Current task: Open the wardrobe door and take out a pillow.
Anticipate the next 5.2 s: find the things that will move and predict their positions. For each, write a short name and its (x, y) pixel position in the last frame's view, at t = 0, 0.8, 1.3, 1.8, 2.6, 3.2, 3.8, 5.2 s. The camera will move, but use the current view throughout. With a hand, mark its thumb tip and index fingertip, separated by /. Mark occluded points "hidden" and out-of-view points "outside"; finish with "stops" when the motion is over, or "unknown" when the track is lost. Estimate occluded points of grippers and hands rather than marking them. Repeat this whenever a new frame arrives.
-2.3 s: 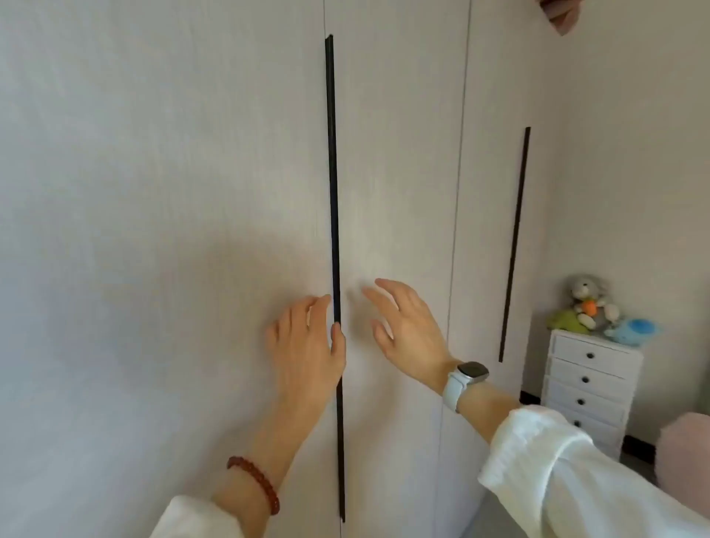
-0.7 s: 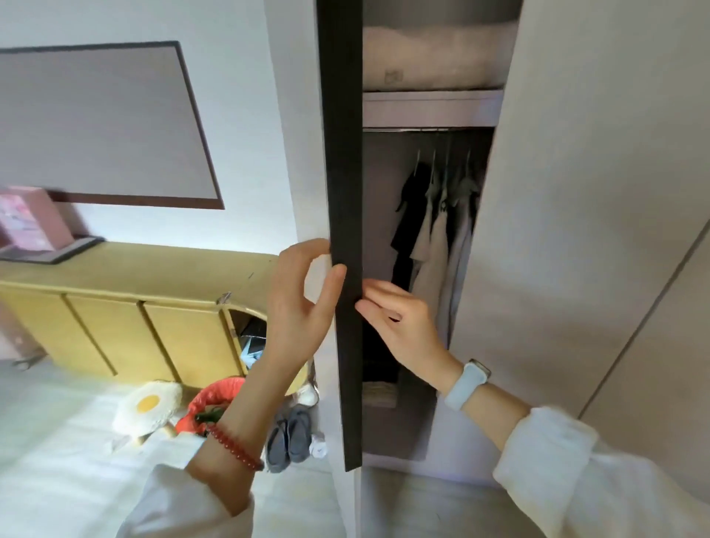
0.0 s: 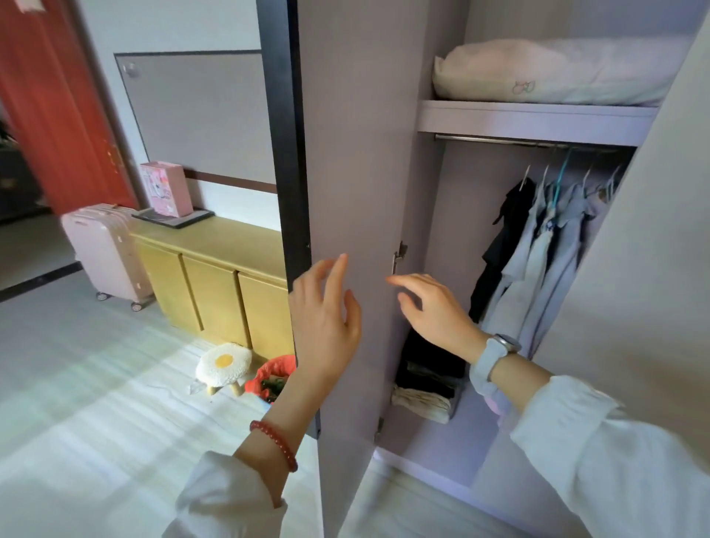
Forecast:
pale wardrobe door with black handle: (349, 211) (397, 182) stops
plain pale wardrobe door: (627, 311) (627, 311) outside outside outside outside stops
pink and white cartoon pillow with strawberry patch: (560, 72) (560, 72) (560, 72) (560, 72) (560, 72) (560, 72) (615, 69) outside
left hand: (345, 290)/(343, 257) (624, 166)/(619, 135) (666, 177)/(700, 148) outside outside outside (592, 74)/(592, 47) outside
right hand: (401, 291)/(388, 275) (688, 196)/(674, 182) (707, 219)/(705, 193) outside outside outside (651, 88)/(671, 35) outside

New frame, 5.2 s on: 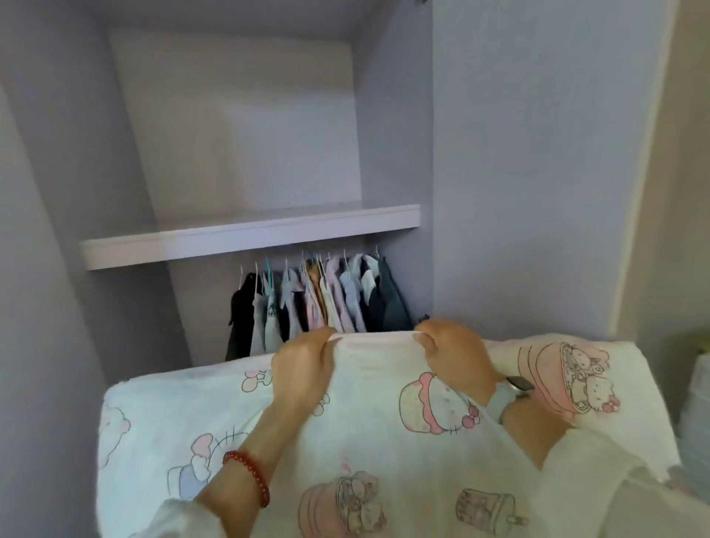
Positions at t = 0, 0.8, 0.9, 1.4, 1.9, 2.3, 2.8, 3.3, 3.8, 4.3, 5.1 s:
pale wardrobe door with black handle: (33, 344) (33, 344) (33, 344) (33, 344) (33, 344) outside outside (150, 409) (185, 313) (185, 309) (179, 299)
plain pale wardrobe door: (532, 177) (503, 277) (485, 284) (370, 297) (370, 289) stops
pink and white cartoon pillow with strawberry patch: (377, 438) (435, 506) (421, 522) outside outside outside outside outside (388, 491) (383, 477) (390, 458)
left hand: (327, 338)/(335, 337) (404, 399)/(413, 402) (389, 413)/(400, 416) (308, 462)/(317, 467) (267, 508)/(273, 510) outside outside (228, 537)/(197, 496) (310, 408)/(294, 367) (299, 394)/(290, 356) (289, 367)/(294, 346)
right hand: (421, 331)/(417, 334) (531, 368)/(573, 335) (493, 381)/(524, 344) (328, 407)/(323, 379) (322, 497)/(321, 508) outside outside outside (374, 455)/(367, 461) (374, 438)/(370, 444) (376, 422)/(372, 428)

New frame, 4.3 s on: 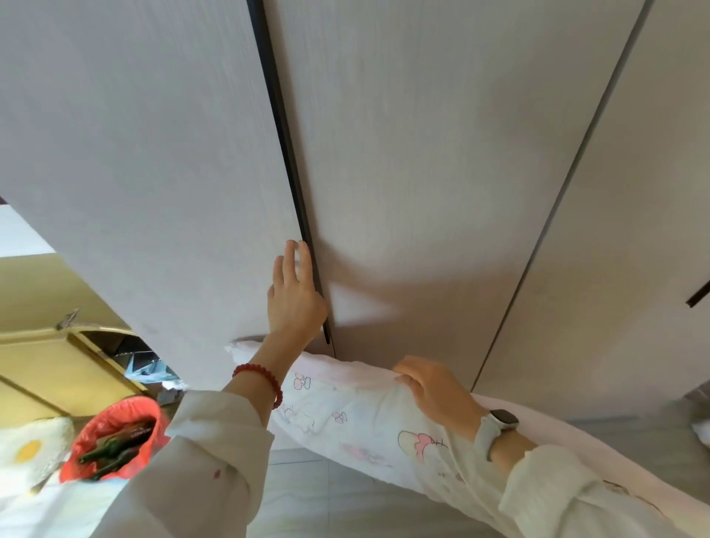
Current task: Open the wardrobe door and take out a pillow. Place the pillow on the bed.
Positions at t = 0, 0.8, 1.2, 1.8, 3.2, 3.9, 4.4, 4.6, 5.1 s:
pale wardrobe door with black handle: (161, 155) (147, 133) (128, 82) (128, 130) hidden hidden hidden hidden hidden
pink and white cartoon pillow with strawberry patch: (399, 433) (412, 419) (427, 425) (397, 403) hidden hidden hidden hidden hidden
left hand: (308, 295)/(299, 244) (295, 259)/(304, 230) (283, 262)/(298, 235) (292, 272)/(299, 246) unknown
right hand: (400, 369)/(392, 373) (406, 354)/(398, 359) (423, 346)/(411, 348) (381, 339)/(370, 340) unknown

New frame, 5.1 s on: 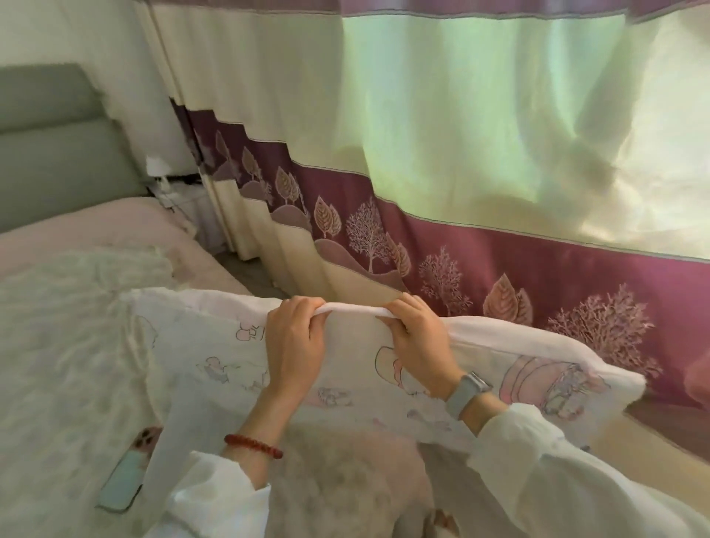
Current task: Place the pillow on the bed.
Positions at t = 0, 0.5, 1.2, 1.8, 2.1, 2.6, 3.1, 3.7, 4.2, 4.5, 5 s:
pink and white cartoon pillow with strawberry patch: (361, 372) (302, 271) (204, 209) (156, 165) (134, 154) (49, 122) (63, 186) (60, 211) (63, 214) (58, 212) (69, 211)
left hand: (322, 304)/(324, 308) (258, 234)/(256, 238) (153, 172)/(155, 180) (109, 136)/(110, 139) (86, 125)/(87, 133) (5, 117)/(5, 121) (58, 200)/(49, 206) (41, 219)/(31, 235) (47, 222)/(41, 238) (70, 210)/(62, 224) (88, 209)/(66, 216)
right hand: (384, 311)/(382, 316) (300, 225)/(297, 231) (188, 168)/(187, 174) (140, 129)/(137, 134) (113, 120)/(113, 129) (34, 106)/(34, 114) (74, 178)/(69, 182) (53, 202)/(57, 203) (57, 198)/(58, 201) (75, 190)/(79, 195) (87, 197)/(76, 197)

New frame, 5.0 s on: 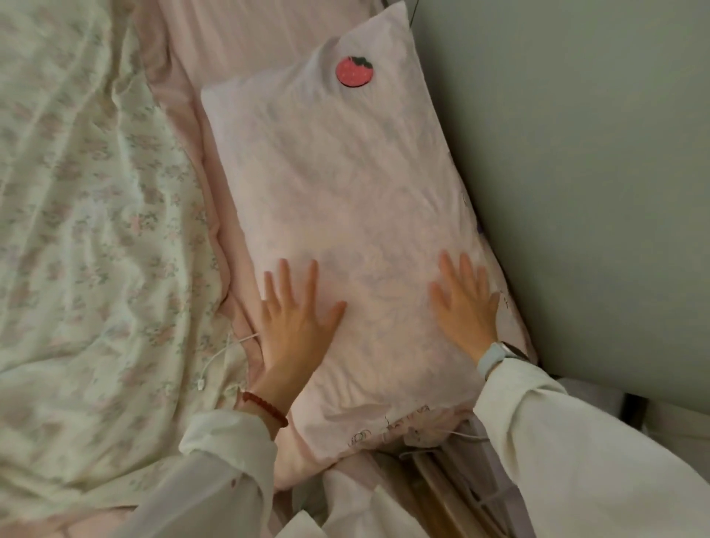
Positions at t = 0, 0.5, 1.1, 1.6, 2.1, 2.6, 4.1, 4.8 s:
left hand: (342, 301)/(306, 257) (189, 352)/(162, 312) outside outside unknown
right hand: (434, 281)/(447, 250) (280, 334)/(286, 310) outside outside unknown

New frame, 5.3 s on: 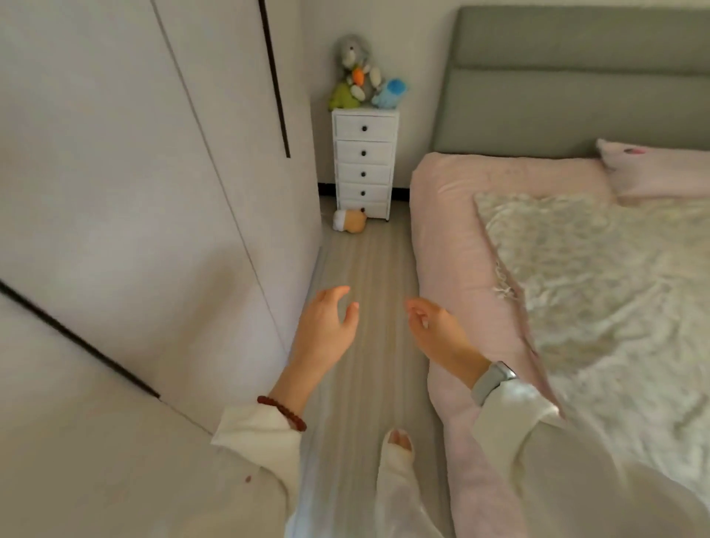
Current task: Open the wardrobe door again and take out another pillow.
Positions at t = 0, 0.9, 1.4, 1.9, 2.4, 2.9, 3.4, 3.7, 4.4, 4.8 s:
pale wardrobe door with black handle: (244, 144) (244, 144) (244, 144) outside outside outside outside outside outside hidden
plain pale wardrobe door: (297, 122) (297, 122) (297, 122) (297, 122) (297, 122) (297, 122) (297, 122) (297, 122) outside outside
left hand: (353, 303)/(346, 286) outside outside outside outside outside (356, 17)/outside outside outside outside
right hand: (413, 314)/(406, 314) outside outside outside outside (384, 21)/outside (332, 7)/outside outside outside outside

